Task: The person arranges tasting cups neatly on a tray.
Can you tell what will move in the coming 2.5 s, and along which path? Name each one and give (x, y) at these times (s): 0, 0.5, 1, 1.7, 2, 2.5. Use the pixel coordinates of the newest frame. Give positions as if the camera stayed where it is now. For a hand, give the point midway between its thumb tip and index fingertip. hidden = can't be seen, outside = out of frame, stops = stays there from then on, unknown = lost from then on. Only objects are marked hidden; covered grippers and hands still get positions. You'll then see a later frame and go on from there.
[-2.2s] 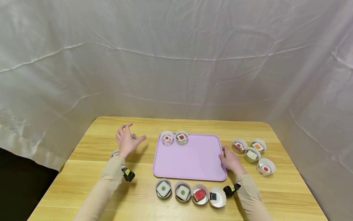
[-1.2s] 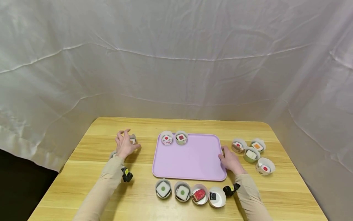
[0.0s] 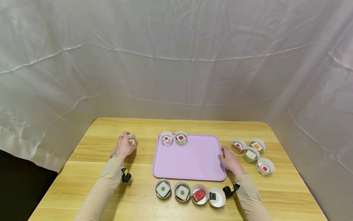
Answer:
paper cup with orange-square sushi: (130, 141) (131, 140) (134, 137) (140, 132) (143, 131) (147, 130)
left hand: (133, 140) (132, 137) (135, 134) (143, 130) (146, 128) (150, 127)

